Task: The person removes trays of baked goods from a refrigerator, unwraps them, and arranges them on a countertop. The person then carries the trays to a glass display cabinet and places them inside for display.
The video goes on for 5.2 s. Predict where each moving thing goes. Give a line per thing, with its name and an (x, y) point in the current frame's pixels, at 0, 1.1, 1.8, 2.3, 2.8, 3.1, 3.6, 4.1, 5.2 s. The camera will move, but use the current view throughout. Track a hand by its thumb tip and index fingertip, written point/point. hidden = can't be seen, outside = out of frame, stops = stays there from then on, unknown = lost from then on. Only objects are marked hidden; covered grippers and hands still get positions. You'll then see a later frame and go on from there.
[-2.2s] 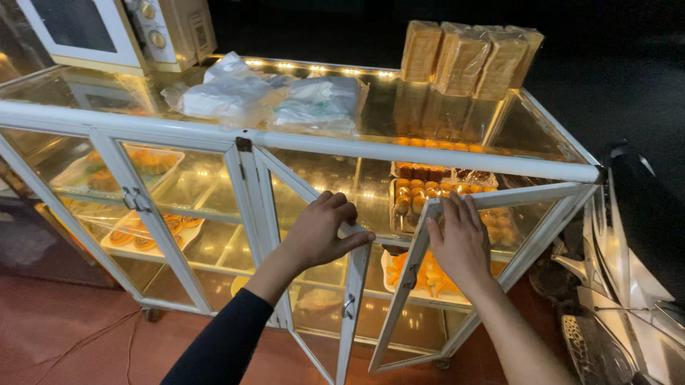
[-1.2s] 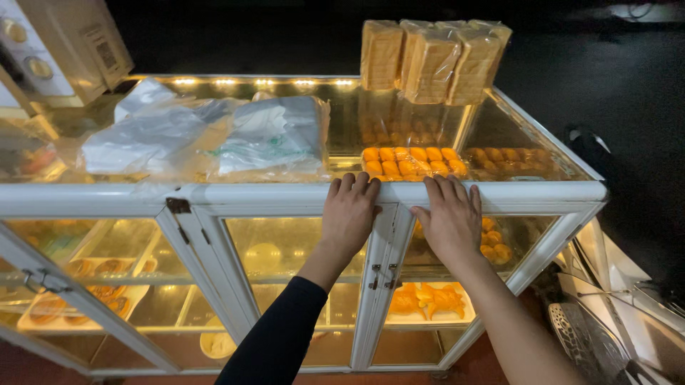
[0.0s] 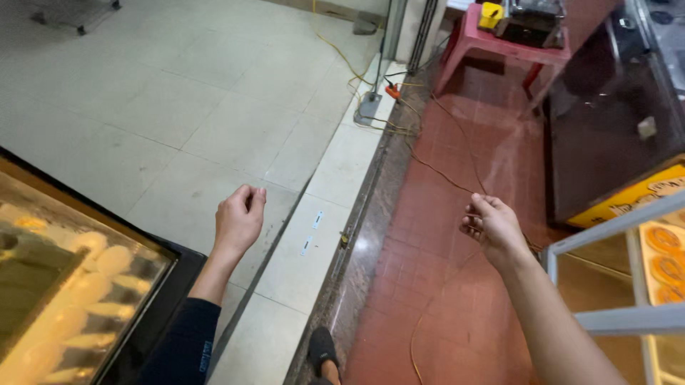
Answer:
left hand: (263, 189)/(259, 201) outside/(26, 2) outside outside outside outside outside outside outside
right hand: (477, 196)/(474, 203) outside outside outside outside outside outside outside outside

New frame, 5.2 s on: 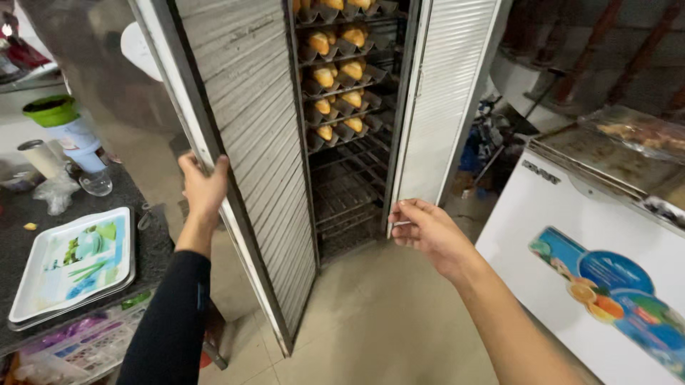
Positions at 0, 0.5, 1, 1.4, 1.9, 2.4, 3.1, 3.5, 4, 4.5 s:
tall white ribbed cabinet door: (248, 160) (331, 154) (339, 120) (408, 190) stops
metal tray of turtle-shaped buns: (640, 139) (640, 139) (640, 139) (640, 139) (640, 139) (639, 131) (656, 103) (635, 103) (662, 110) (670, 131)
clear plastic bag: (640, 135) (640, 135) (640, 135) (640, 135) (640, 135) (638, 130) (653, 103) (668, 108) (673, 117) (682, 137)
left hand: (225, 158)/(199, 153) (400, 175)/(370, 147) (437, 129)/(417, 105) (462, 118)/(444, 107) (605, 146)/(607, 147) (613, 135)/(612, 137) (608, 106)/(614, 104) (586, 103)/(588, 104) (610, 119)/(611, 121) (621, 137)/(619, 141)
right hand: (404, 203)/(396, 211) (497, 159)/(490, 167) (536, 127)/(529, 133) (599, 123)/(592, 127) outside outside outside outside outside outside

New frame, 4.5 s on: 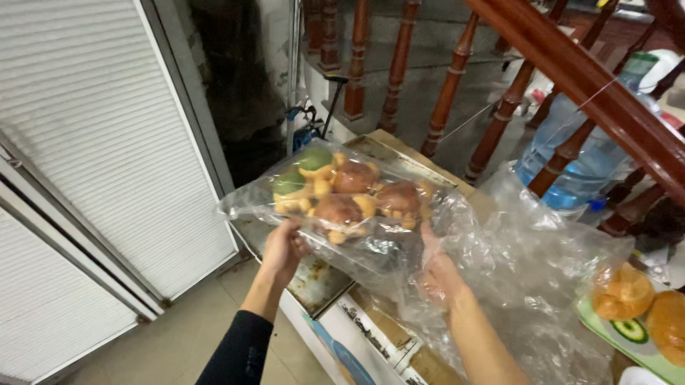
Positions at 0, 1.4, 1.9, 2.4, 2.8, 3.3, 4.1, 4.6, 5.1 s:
metal tray of turtle-shaped buns: (348, 209) outside outside (604, 327) outside hidden hidden hidden hidden
clear plastic bag: (359, 219) (427, 170) (512, 290) (492, 372) (492, 372) hidden hidden hidden hidden
left hand: (296, 218)/(298, 222) (352, 204)/(342, 203) (509, 357)/(488, 338) (427, 372)/(422, 353) outside unknown
right hand: (427, 223)/(409, 224) outside outside outside outside outside unknown

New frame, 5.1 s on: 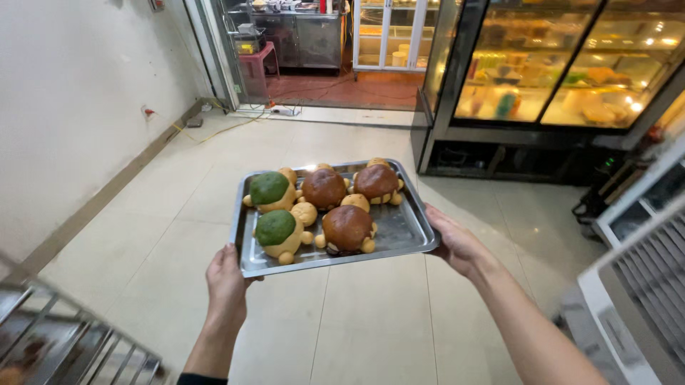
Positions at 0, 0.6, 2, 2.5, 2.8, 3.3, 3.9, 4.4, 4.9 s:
white-framed glass door (handle on left edge): hidden hidden (458, 5) (458, 5) (458, 5) (458, 5) (458, 5) (458, 5) (477, 0)
metal tray of turtle-shaped buns: (330, 216) (336, 88) (383, 5) outside outside outside outside stops
left hand: (229, 244)/(247, 248) (283, 91)/(292, 96) (359, 1)/(362, 4) outside outside outside outside outside outside
right hand: (427, 213)/(414, 205) (391, 81)/(383, 90) outside outside outside outside outside outside (458, 11)/(457, 13)

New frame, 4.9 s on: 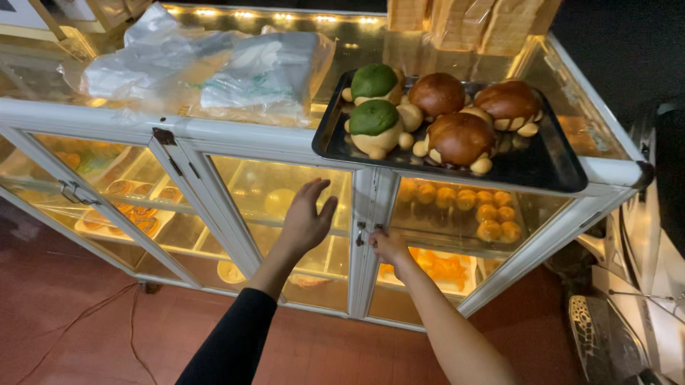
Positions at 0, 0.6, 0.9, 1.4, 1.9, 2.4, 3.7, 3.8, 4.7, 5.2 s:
white-framed glass door (handle on right edge): (289, 235) (292, 223) (296, 223) (275, 256) (210, 308) (145, 272) (146, 213) stops
white-framed glass door (handle on left edge): (460, 255) (439, 264) (446, 298) (470, 365) (470, 349) stops
metal tray of turtle-shaped buns: (444, 126) (444, 126) (444, 126) (444, 126) (444, 126) (444, 126) (408, 142) (404, 159) (281, 370) (310, 316)
left hand: (337, 195)/(327, 178) (344, 230)/(343, 212) (369, 238)/(369, 233) (292, 267)/(294, 271) (163, 308)/(141, 231) (53, 226)/(40, 201) (343, 163)/(349, 151) (324, 185)/(335, 172) outside/(209, 347) (247, 336)/(256, 318)
right hand: (378, 232)/(373, 241) (385, 271)/(381, 279) (407, 337)/(443, 321) outside (313, 381)/(369, 349) (235, 288)/(278, 252) (454, 342)/(493, 327) (469, 350)/(494, 331) outside (409, 356)/(395, 349)

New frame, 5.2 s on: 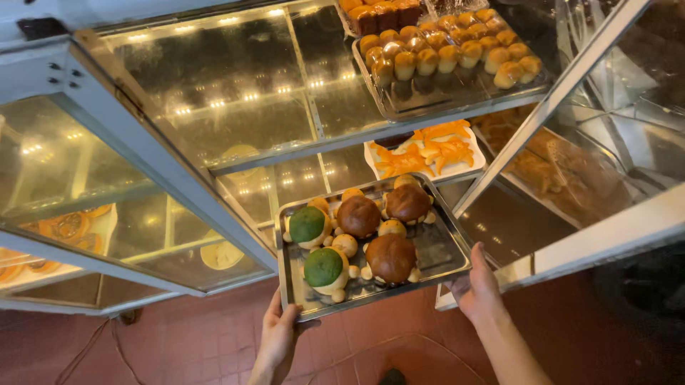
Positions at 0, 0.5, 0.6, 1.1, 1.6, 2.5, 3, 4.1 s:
white-framed glass door (handle on right edge): (96, 203) (96, 203) (96, 203) (96, 203) (96, 203) (96, 203) (96, 203) (101, 241)
metal tray of turtle-shaped buns: (366, 244) (352, 173) (350, 157) (347, 114) (365, 104) (372, 104) stops
left hand: (297, 301)/(296, 278) (301, 209)/(303, 206) (303, 187)/(304, 186) (324, 123)/(324, 116) (341, 112)/(342, 113) (352, 126)/(350, 118) (401, 195)/(402, 166) outside
right hand: (477, 239)/(457, 240) (421, 173)/(409, 170) (413, 166)/(403, 158) (405, 160)/(400, 150) (405, 159)/(405, 149) (413, 160)/(409, 156) (406, 166)/(388, 166) (183, 146)/(175, 155)

